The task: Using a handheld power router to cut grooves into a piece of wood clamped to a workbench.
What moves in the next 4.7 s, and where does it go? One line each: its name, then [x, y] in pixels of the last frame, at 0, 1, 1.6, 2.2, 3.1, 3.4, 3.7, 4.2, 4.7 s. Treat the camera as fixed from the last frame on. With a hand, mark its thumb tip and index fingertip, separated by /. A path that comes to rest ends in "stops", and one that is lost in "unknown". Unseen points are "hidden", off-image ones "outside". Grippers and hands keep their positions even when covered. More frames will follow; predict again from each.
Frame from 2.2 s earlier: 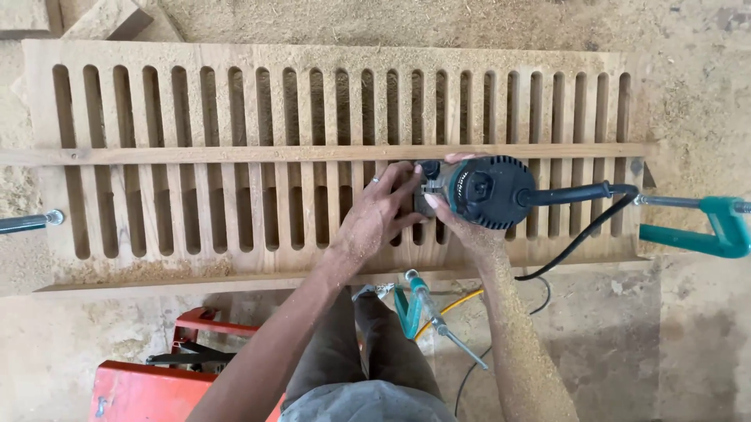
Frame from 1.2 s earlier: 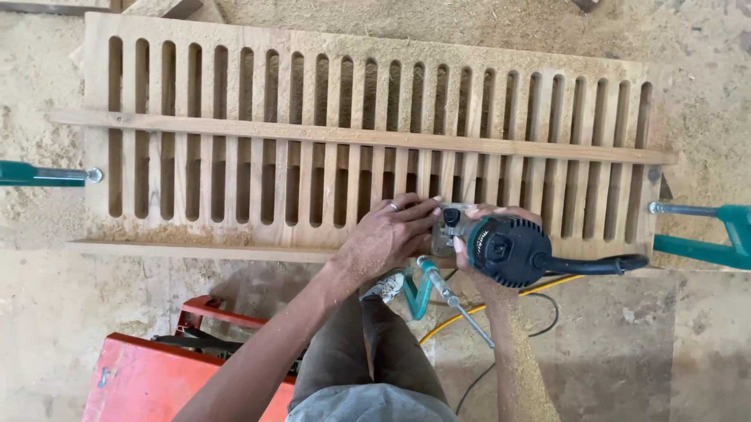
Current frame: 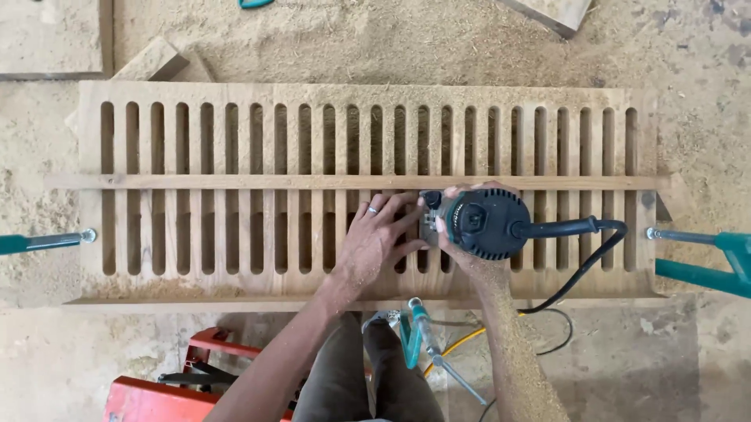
teal and black corded trim router: [475, 223] [479, 242] [478, 196] [475, 178] [443, 169] [445, 177] [444, 197] [454, 242] [454, 245]
left hand: [424, 245]/[424, 208] [429, 274]/[430, 221] [441, 267]/[435, 222] [442, 260]/[434, 220] [416, 252]/[411, 224] [413, 258]/[409, 223] [409, 274]/[406, 225] [405, 277]/[405, 228] [398, 273]/[398, 236]
right hand: [433, 207]/[477, 180] [419, 226]/[457, 200] [427, 202]/[463, 169] [432, 171]/[455, 161] [415, 159]/[433, 149] [413, 168]/[431, 157] [394, 197]/[423, 180] [415, 243]/[425, 221] [410, 242]/[433, 220]

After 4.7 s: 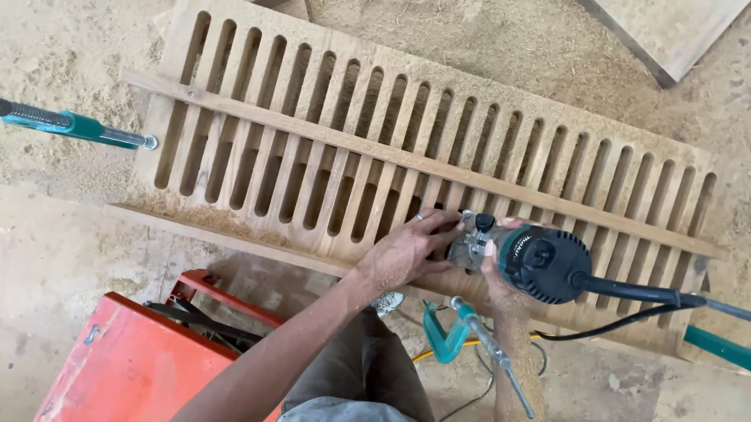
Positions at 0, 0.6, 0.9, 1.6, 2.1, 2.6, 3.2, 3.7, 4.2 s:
teal and black corded trim router: [524, 257] [532, 235] [531, 230] [531, 254] [521, 289] [519, 267] [526, 268] [517, 292] [514, 297]
left hand: [452, 268]/[463, 232] [456, 245]/[463, 212] [459, 238]/[465, 206] [461, 258]/[469, 230] [430, 276]/[460, 256] [438, 303]/[480, 302] [420, 286]/[418, 283] [436, 316]/[467, 234] [434, 311]/[466, 237]
right hand: [481, 241]/[516, 226] [492, 210]/[531, 192] [497, 209]/[541, 190] [479, 232]/[531, 216] [471, 268]/[508, 252] [481, 242]/[520, 223] [481, 235]/[528, 213] [470, 272]/[507, 252] [465, 286]/[496, 266]

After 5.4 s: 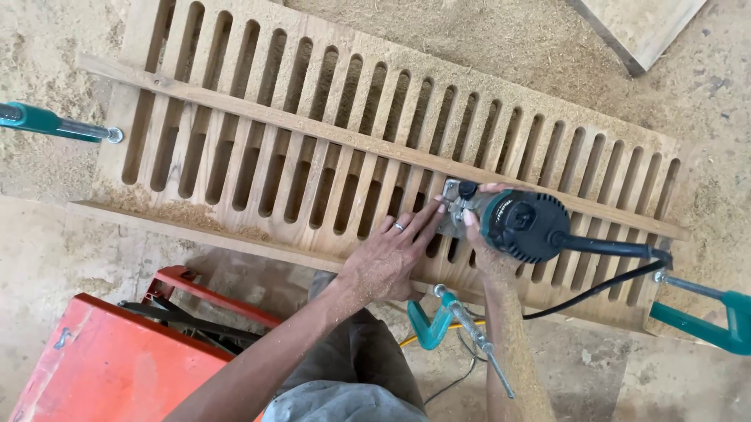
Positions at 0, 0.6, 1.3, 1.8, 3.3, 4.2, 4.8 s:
teal and black corded trim router: [510, 220] [515, 221] [496, 267] [506, 236] [518, 170] [492, 164] [483, 222]
left hand: [417, 301]/[442, 212] [420, 300]/[447, 212] [433, 273]/[452, 224] [443, 258]/[458, 208] [460, 240]/[457, 204] [431, 241]/[428, 198] [419, 257]/[428, 207]
right hand: [458, 201]/[496, 185] [460, 225]/[540, 184] [453, 244]/[503, 217] [461, 232]/[516, 199] [488, 150]/[519, 146] [453, 153]/[496, 141] [442, 224]/[488, 202]

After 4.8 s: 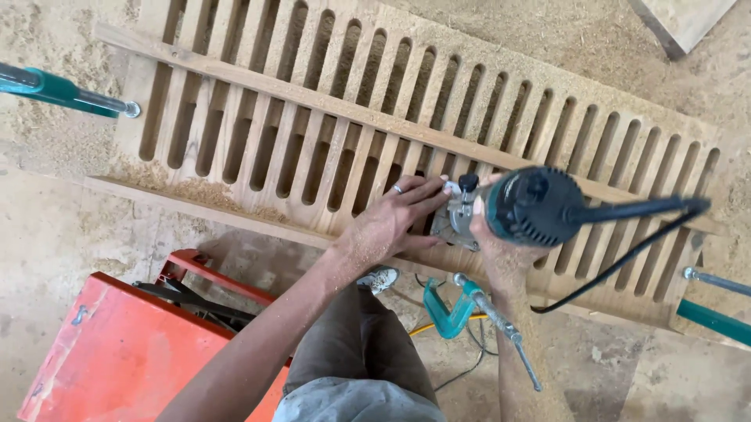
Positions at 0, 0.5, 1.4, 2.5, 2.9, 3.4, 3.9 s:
teal and black corded trim router: [514, 209] [507, 227] [518, 197] [514, 221] [510, 226] [512, 234] [514, 239]
left hand: [444, 243]/[455, 191] [433, 243]/[447, 191] [446, 216]/[452, 172] [426, 339]/[418, 349] [508, 337]/[484, 288] [538, 358]/[537, 311] [483, 372]/[479, 352]
right hand: [469, 209]/[520, 187] [464, 212]/[490, 189] [461, 178]/[491, 154] [470, 217]/[497, 196] [459, 226]/[488, 201] [463, 234]/[493, 209] [458, 237]/[484, 214]

